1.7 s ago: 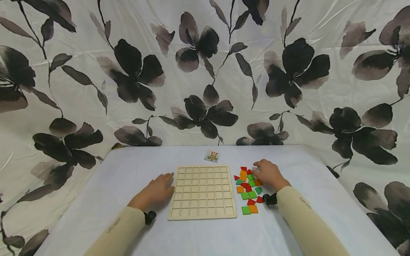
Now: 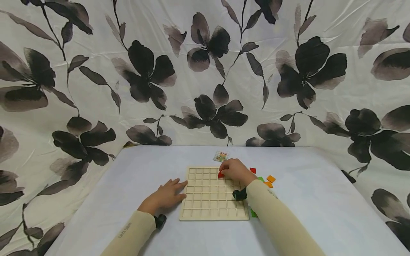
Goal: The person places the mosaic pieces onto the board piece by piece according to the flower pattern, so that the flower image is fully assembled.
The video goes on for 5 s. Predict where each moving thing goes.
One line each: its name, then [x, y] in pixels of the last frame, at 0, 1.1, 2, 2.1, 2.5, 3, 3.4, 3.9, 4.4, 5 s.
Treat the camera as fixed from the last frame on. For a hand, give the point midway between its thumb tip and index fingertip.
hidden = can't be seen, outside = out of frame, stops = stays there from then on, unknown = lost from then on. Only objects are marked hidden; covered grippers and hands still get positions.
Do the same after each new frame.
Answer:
red quarter-circle tile: [253, 171] [253, 169] [244, 165] [236, 166] [215, 172] [207, 175] stops
right hand: [215, 171] [244, 167] [235, 163] [229, 163] [207, 169] [200, 173] [198, 173] [222, 166] [238, 177] [235, 177]

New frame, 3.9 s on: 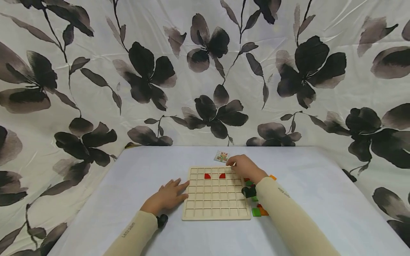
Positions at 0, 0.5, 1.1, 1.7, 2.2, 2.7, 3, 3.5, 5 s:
red triangle tile: [247, 180] [247, 179] [244, 175] [215, 174] stops
orange square tile: [249, 173] [249, 173] [249, 173] [249, 173] [249, 173] [249, 173] [249, 173] hidden [217, 179]
right hand: [222, 166] [238, 177] [235, 176] [209, 175] [210, 176] [211, 176] [211, 176] [220, 168] [208, 181]

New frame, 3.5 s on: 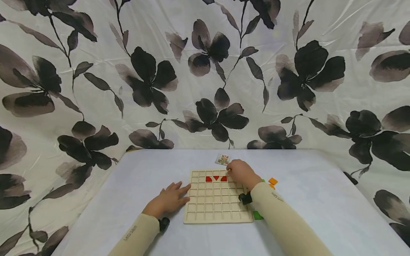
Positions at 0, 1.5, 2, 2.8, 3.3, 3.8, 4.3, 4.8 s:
orange square tile: [254, 183] [254, 183] [254, 183] [254, 182] [254, 182] [252, 180] [228, 186] [225, 186]
right hand: [221, 171] [209, 184] [209, 185] [233, 177] [247, 182] [244, 180] [220, 184] [218, 184]

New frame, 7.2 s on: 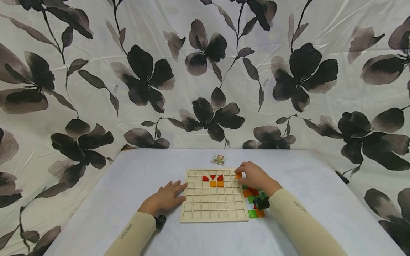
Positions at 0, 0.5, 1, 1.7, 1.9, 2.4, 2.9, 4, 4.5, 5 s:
orange square tile: [238, 176] [212, 184] [206, 184] stops
orange square tile: [266, 187] [266, 187] [266, 187] [266, 187] [266, 187] [266, 187] [268, 187] [216, 191] stops
right hand: [230, 176] [204, 182] [198, 184] [211, 181] [226, 178] [256, 183] [260, 187] [209, 190] stops

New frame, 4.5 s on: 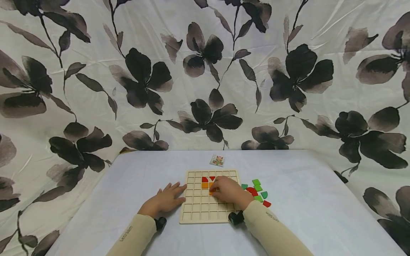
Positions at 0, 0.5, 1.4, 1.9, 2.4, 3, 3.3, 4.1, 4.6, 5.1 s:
teal quarter-circle tile: [244, 186] [244, 186] [245, 185] [244, 187] [228, 187] [220, 192] stops
right hand: [205, 192] [207, 191] [235, 185] [236, 185] [221, 185] [211, 189] [211, 189] [251, 188] [258, 195] [258, 195]

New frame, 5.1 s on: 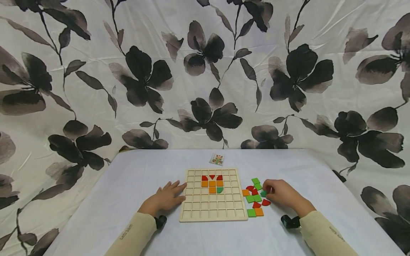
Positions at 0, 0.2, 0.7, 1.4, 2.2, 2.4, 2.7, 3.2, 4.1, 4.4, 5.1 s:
teal quarter-circle tile: [264, 193] [262, 190] [223, 185] [205, 190] stops
light green square tile: [250, 199] [250, 199] [250, 199] [250, 199] [250, 199] [250, 199] [250, 199] [250, 199] [250, 199] [252, 198] [217, 198]
right hand: [258, 193] [254, 190] [215, 184] [198, 185] [197, 190] [198, 191] [201, 188] [236, 185] [242, 198] [243, 200] [210, 198]

